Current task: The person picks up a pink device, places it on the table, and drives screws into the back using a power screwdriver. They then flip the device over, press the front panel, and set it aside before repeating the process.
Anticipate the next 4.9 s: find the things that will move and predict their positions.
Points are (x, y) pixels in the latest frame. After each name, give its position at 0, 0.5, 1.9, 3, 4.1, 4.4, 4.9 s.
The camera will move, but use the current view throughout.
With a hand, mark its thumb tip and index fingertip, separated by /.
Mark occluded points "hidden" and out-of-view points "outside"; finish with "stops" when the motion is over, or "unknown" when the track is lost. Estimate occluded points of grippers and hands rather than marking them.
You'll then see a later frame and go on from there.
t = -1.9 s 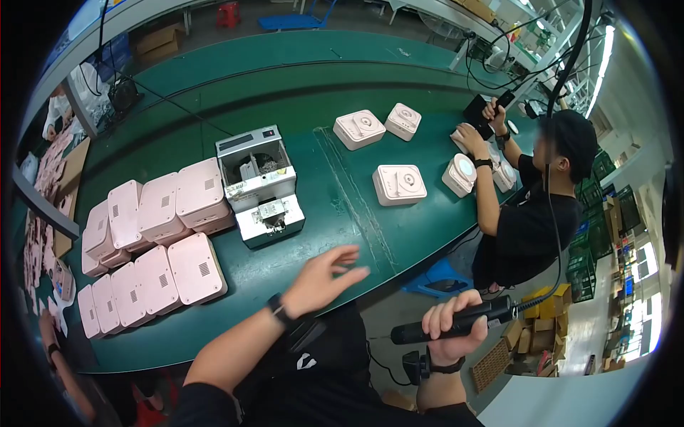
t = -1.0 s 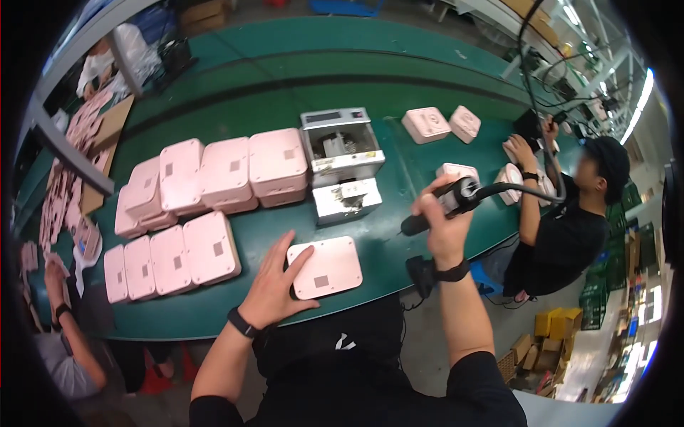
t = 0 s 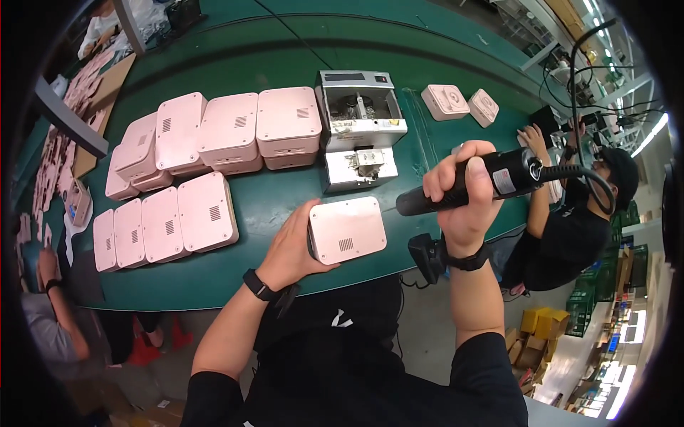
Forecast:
black power screwdriver: (470, 183) (450, 167) (477, 175) (488, 227) (491, 240) (494, 250) (496, 279)
left hand: (334, 263)/(318, 199) (333, 265)/(316, 201) (327, 270)/(331, 225) (334, 296)/(322, 233) (370, 276)/(367, 270) (372, 287)/(372, 281) (370, 302)/(377, 279)
right hand: (473, 157)/(461, 151) (445, 146)/(438, 144) (503, 177)/(475, 165) (533, 254)/(513, 224) (544, 248)/(523, 230) (546, 254)/(527, 241) (555, 290)/(537, 265)

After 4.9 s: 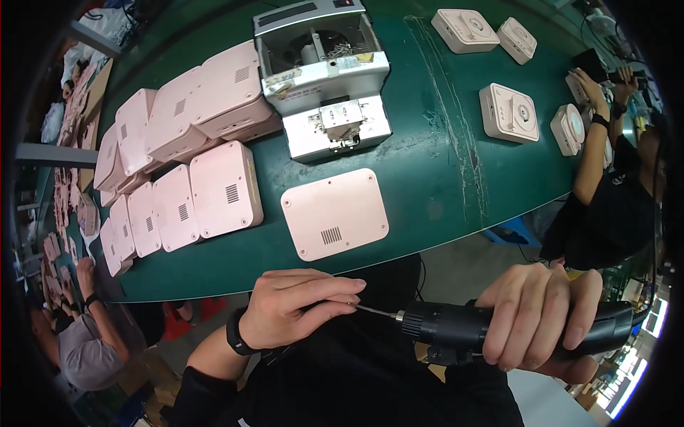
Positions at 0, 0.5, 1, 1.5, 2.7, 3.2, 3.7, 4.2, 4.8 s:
black power screwdriver: (513, 328) (525, 354) (536, 219) (481, 170) (432, 151) (385, 134) (450, 95) (382, 155) (327, 171)
pink square device: (335, 213) (335, 213) (336, 212) (336, 211) (341, 212) (340, 211) (350, 209) (364, 197) (361, 199)
left hand: (350, 309)/(358, 284) (360, 306)/(355, 233) (368, 241)/(373, 190) (368, 244)/(379, 197) (347, 248)/(326, 185) (346, 246)/(325, 184) (351, 242)/(343, 187) (363, 229)/(357, 178) (362, 227)/(357, 183)
right hand: (584, 375)/(577, 325) (568, 424)/(579, 357) (599, 297)/(569, 185) (491, 176)/(470, 140) (433, 111)/(409, 85) (356, 121)/(360, 104) (432, 47)/(416, 38) (360, 124)/(353, 91) (285, 171)/(312, 122)

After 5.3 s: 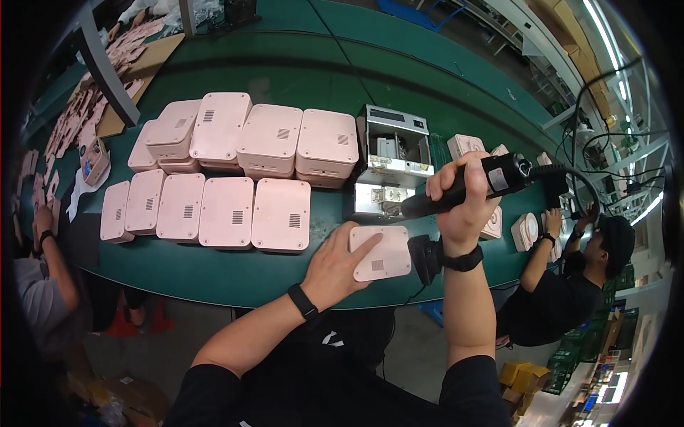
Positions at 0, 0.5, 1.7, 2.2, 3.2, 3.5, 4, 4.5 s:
black power screwdriver: (468, 185) (465, 265) (482, 242) (472, 260) (456, 264) (427, 285) (404, 285) (495, 387)
pink square device: (379, 252) (369, 245) (369, 244) (372, 246) (370, 246) (369, 246) (406, 275) (438, 300)
left hand: (368, 278)/(380, 236) (357, 272)/(367, 229) (356, 272)/(368, 229) (355, 273)/(368, 230) (362, 274)/(367, 224) (363, 273)/(370, 229) unknown
right hand: (476, 167)/(465, 161) (473, 269)/(459, 242) (491, 226)/(479, 214) (477, 255)/(470, 240) (478, 260)/(458, 233) (424, 304)/(423, 260) (397, 310)/(403, 265) (491, 418)/(484, 386)

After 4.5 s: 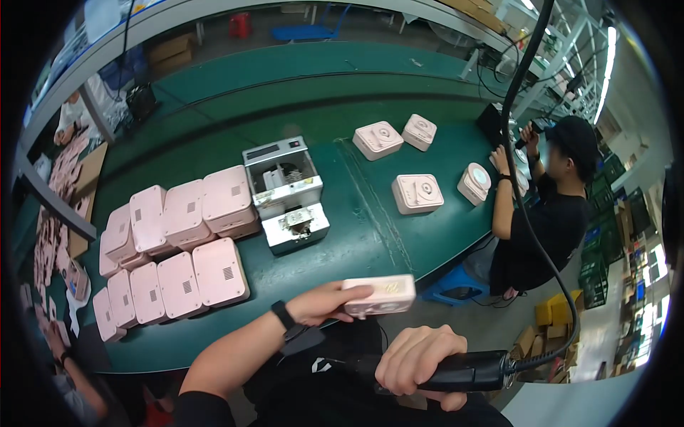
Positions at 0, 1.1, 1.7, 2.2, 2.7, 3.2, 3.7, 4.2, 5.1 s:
black power screwdriver: (440, 371) (387, 311) (379, 250) (332, 179) (338, 220) (338, 234) (344, 195) (319, 223) (344, 204)
pink square device: (378, 296) (416, 234) stops
pink square device: (220, 272) (228, 264) (292, 287) (292, 292) (290, 291) (290, 291) (291, 289) (291, 288) (303, 283)
left hand: (369, 287)/(369, 292) (260, 293)/(229, 262) (301, 315)/(276, 272) (292, 322)/(280, 278) (290, 321)/(277, 278) (290, 322)/(278, 278) (293, 320)/(281, 278) (294, 318)/(282, 277) (305, 312)/(295, 272)
right hand: (452, 406)/(424, 374) (388, 321)/(374, 301) (367, 231)/(379, 221) (316, 152)/(319, 152) (326, 204)/(324, 199) (321, 227)/(325, 216) (332, 176)/(329, 175) (313, 206)/(309, 200) (328, 187)/(326, 177)

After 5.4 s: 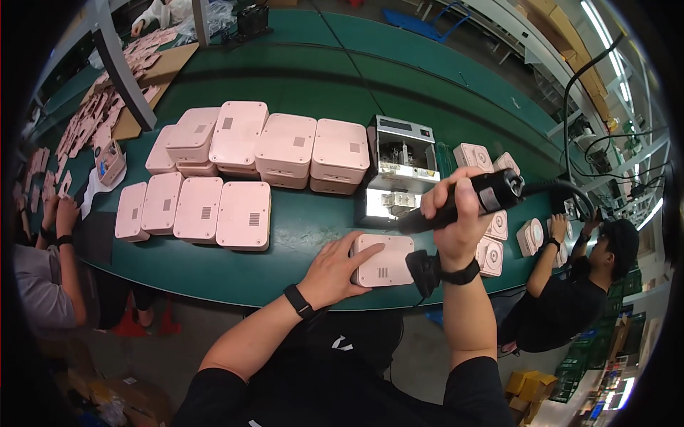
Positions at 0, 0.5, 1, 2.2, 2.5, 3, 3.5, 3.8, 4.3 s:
black power screwdriver: (462, 203) (441, 225) (430, 232) (482, 263) (475, 274) (470, 268) (479, 254) (477, 194) (466, 265)
pink square device: (383, 259) (385, 260) (384, 259) (369, 259) (369, 260) (369, 259) (368, 258) (373, 253) (372, 251)
left hand: (368, 287)/(382, 247) (370, 286)/(383, 246) (371, 286)/(383, 248) (350, 287)/(364, 244) (351, 287)/(365, 244) (351, 287)/(365, 243) (350, 286)/(365, 241) (355, 282)/(369, 236) (357, 281)/(370, 236)
right hand: (460, 178)/(456, 172) (430, 221)/(427, 200) (415, 229)/(417, 210) (496, 253)/(482, 238) (479, 271)/(472, 253) (473, 268)/(465, 250) (485, 251)/(473, 232) (487, 171)/(476, 164) (475, 262)/(461, 242)

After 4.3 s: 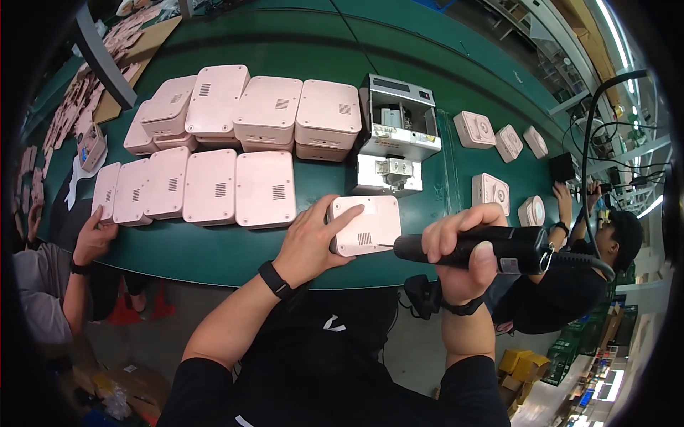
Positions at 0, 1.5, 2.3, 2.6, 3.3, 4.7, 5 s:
black power screwdriver: (472, 248) (462, 262) (475, 244) (449, 265) (421, 259) (478, 318) (472, 294)
pink square device: (364, 225) hidden (374, 226) (372, 226) (364, 223) (471, 157) (471, 157)
pink square device: (265, 188) (265, 188) (265, 188) (265, 188) (265, 188) (265, 188) (286, 188)
right hand: (483, 245)/(467, 220) (458, 265)/(452, 238) (498, 234)/(474, 211) (454, 280)/(440, 238) (412, 284)/(413, 241) (483, 331)/(469, 305) (478, 298)/(462, 278)

